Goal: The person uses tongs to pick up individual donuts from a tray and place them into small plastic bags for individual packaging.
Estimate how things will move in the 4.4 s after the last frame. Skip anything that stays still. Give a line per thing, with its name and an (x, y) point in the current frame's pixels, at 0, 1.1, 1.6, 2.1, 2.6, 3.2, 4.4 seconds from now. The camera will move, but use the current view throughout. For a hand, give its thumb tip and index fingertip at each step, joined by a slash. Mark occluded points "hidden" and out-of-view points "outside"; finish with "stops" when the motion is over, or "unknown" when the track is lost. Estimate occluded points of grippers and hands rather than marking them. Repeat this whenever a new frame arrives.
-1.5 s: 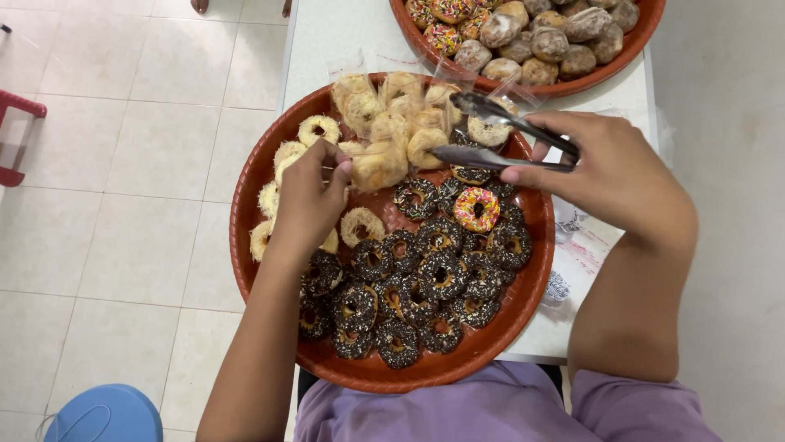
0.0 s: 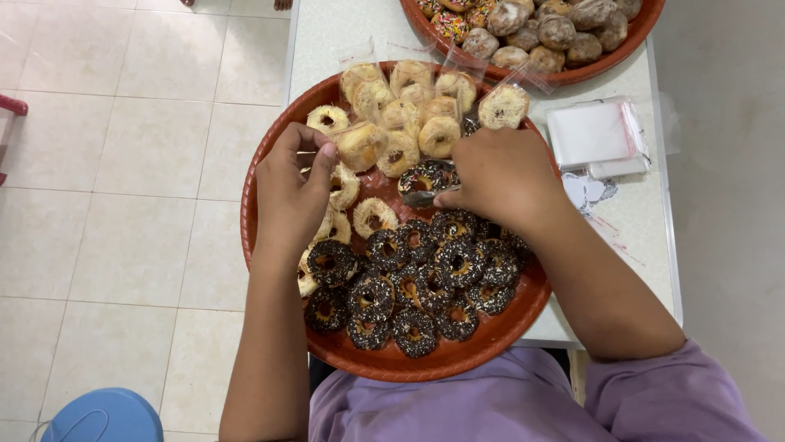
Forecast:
metal tongs: (427, 196) (578, 211) (537, 224) (624, 144) (617, 143) (621, 141) (532, 77)
bagged pale donut: (361, 145) (401, 156) (408, 151) stops
chocolate sprinkle donut: (420, 187) (537, 210) (505, 224) stops
small clear plastic bag: hidden hidden hidden hidden hidden (603, 239) (467, 180)
left hand: (329, 144)/(329, 146) (414, 152)/(411, 137) (410, 160)/(412, 144) (541, 303)/(548, 303) (572, 293)/(570, 302) (603, 270)/(601, 251) (472, 167)/(476, 164)
right hand: (442, 201)/(477, 185) (575, 238)/(614, 216) (539, 255)/(567, 224) (616, 179)/(652, 149) (614, 181)/(641, 129) (612, 180)/(637, 123) (498, 142)/(507, 108)

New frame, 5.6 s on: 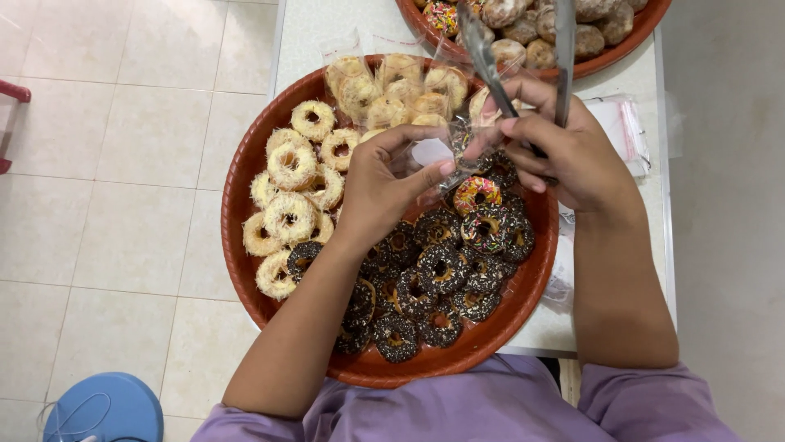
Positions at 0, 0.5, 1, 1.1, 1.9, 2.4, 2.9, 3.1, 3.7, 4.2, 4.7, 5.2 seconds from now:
metal tongs: (527, 76) (504, 89) (507, 87) (501, 92) (629, 139) (624, 44) (545, 147) (537, 150) (515, 163) (498, 166) (494, 161) (495, 146)
small clear plastic bag: (456, 166) (473, 161) (474, 158) (468, 160) (449, 141) (461, 142) (461, 151) (456, 155) (453, 159) (457, 160) (452, 153) (458, 145)
white round paper label: (432, 153) (440, 158) (443, 158) (440, 159) (578, 185) (581, 192) hidden hidden hidden hidden hidden hidden
left hand: (452, 168)/(445, 137) (461, 177)/(450, 133) (462, 178)/(450, 137) (463, 180)/(451, 138) (441, 158)/(422, 122) (444, 163)/(427, 126) (448, 166)/(433, 128) (448, 170)/(435, 131) (454, 176)/(444, 131) (456, 176)/(447, 138) (418, 134)/(421, 147) (411, 130)/(419, 111)
right hand: (504, 123)/(493, 115) (467, 169)/(470, 135) (472, 170)/(487, 131) (458, 178)/(475, 141) (596, 193)/(603, 171) (645, 65)/(623, 91) (551, 167)/(542, 160) (549, 167)/(541, 165) (533, 179)/(527, 163) (516, 183)/(512, 174) (518, 183)/(493, 150) (513, 171)/(511, 136)

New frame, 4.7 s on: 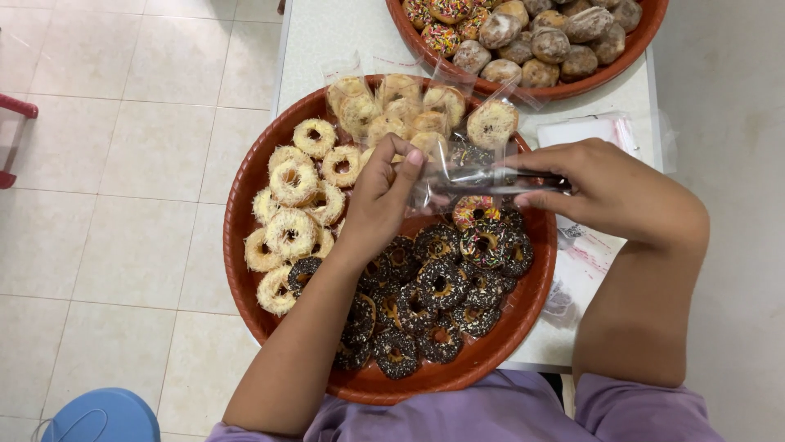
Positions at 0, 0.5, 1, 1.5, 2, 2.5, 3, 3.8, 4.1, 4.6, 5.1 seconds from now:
metal tongs: (493, 182) (494, 167) (513, 158) (514, 160) (506, 167) (508, 166) (507, 166) (541, 144) (500, 151) (340, 185) (330, 179)
small clear plastic bag: (451, 174) (457, 165) (477, 161) (478, 165) (473, 173) (467, 173) (471, 174) (428, 147) (314, 104) (230, 78) (231, 79)
left hand: (418, 156)/(421, 168) (411, 152)/(418, 132) (444, 183)/(449, 130) (445, 189)/(451, 131) (450, 181)/(451, 159) (441, 171)/(443, 153) (448, 182)/(447, 158) (407, 151)/(395, 140) (282, 113)/(274, 110) (204, 118)/(207, 114) (205, 118)/(211, 115)
right hand: (517, 203)/(492, 170) (512, 191)/(509, 157) (531, 183)/(520, 136) (529, 185)/(519, 141) (515, 188)/(500, 153) (525, 188)/(510, 146) (521, 186)/(508, 152) (554, 173)/(552, 132) (505, 177)/(509, 138) (352, 213)/(371, 184) (346, 203)/(363, 170)

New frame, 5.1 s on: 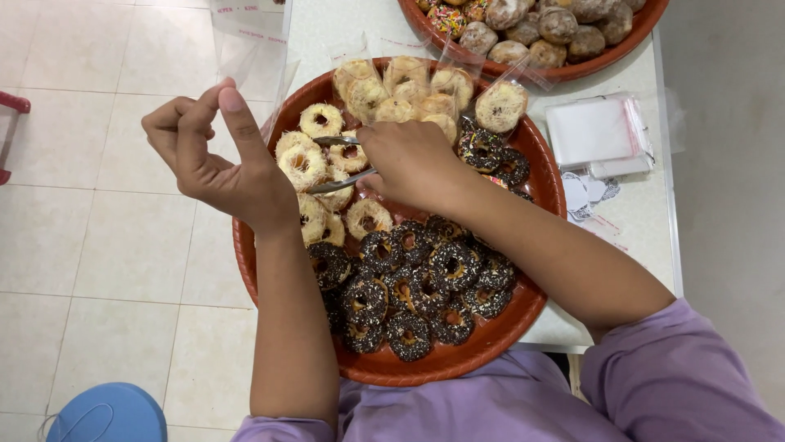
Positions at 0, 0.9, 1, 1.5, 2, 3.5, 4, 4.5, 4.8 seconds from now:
metal tongs: (341, 162) (408, 145) (463, 139) (584, 154) (588, 161) (564, 158) (556, 156) (571, 149) (568, 149)
small clear plastic bag: (251, 52) (306, 66) (350, 81) (439, 127) (444, 132) (449, 152) (458, 161) (448, 151) (446, 154)
pale shredded-topping donut: (300, 165) (351, 145) (399, 137) (504, 143) (506, 152) (491, 152) (484, 152) (494, 140) (492, 140)
left hand: (226, 92)/(232, 89) (278, 90)/(274, 85) (318, 91)/(314, 85) (418, 126)/(418, 111) (418, 128)/(423, 114) (430, 140)/(437, 128) (446, 153)/(441, 131) (439, 147)/(434, 140) (438, 153)/(436, 146)
right hand: (358, 186)/(374, 153) (429, 165)/(420, 129) (479, 164)/(480, 125) (600, 183)/(593, 140) (602, 185)/(590, 146) (580, 179)/(576, 136) (574, 175)/(570, 134) (584, 169)/(582, 132) (580, 171)/(577, 133)

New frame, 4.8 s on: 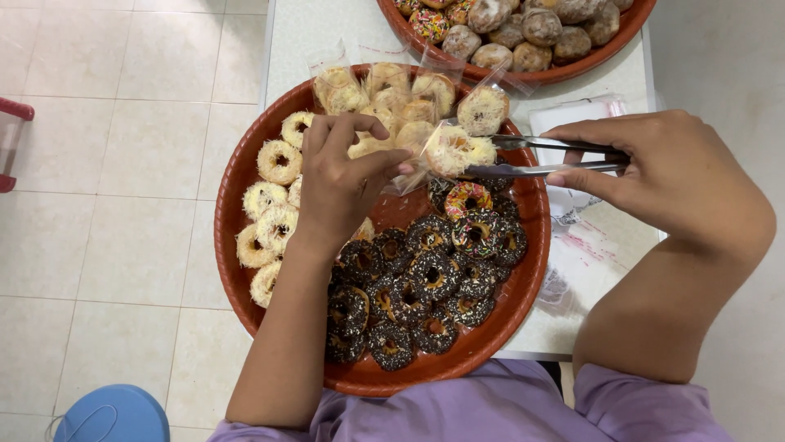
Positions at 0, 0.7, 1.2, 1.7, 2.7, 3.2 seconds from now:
metal tongs: (542, 156) (528, 163) (518, 158) (501, 157) (499, 155) (507, 150)
small clear plastic bag: (418, 162) (430, 168) (432, 160) (437, 158) (442, 155) (447, 150)
pale shredded-topping donut: (459, 150) (451, 160) (441, 157) (432, 159) (430, 156) (436, 151)
left hand: (411, 162)/(407, 155) (419, 168)/(421, 141) (430, 179)/(420, 137) (437, 183)/(423, 138) (437, 182)/(417, 133) (433, 179)/(409, 128)
right hand: (554, 179)/(552, 139) (544, 186)/(542, 142) (532, 180)/(531, 135) (516, 181)/(512, 136) (517, 178)/(511, 132) (526, 175)/(521, 129)

